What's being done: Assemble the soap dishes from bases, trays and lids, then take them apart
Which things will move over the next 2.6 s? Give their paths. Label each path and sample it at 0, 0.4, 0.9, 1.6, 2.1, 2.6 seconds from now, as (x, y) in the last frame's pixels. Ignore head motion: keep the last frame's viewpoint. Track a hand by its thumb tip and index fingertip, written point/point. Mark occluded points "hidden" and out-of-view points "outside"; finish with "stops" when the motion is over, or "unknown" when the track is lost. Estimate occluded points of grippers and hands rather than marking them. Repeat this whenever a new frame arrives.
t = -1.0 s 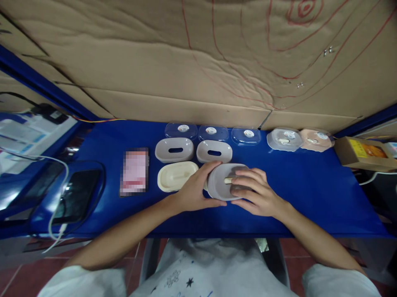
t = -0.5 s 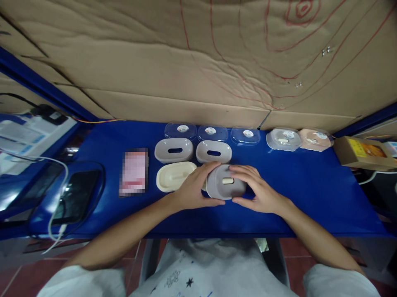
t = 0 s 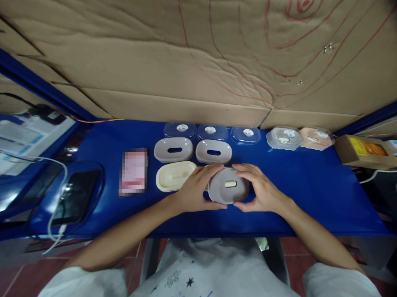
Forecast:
gray slotted soap dish tray: (229, 186) (228, 186) (231, 188) (251, 172) (257, 149) (250, 156)
cream oval soap dish base: (230, 184) (230, 184) (232, 187) (228, 187) (252, 188) (252, 183)
left hand: (226, 210)/(225, 165) (226, 211)/(225, 165) (226, 215)/(226, 166) (226, 210)/(227, 166) (248, 208)/(248, 176) (242, 196)/(244, 177)
right hand: (235, 200)/(234, 173) (232, 206)/(229, 178) (234, 207)/(235, 184) (259, 195)/(259, 165) (256, 163)/(264, 147) (251, 166)/(249, 151)

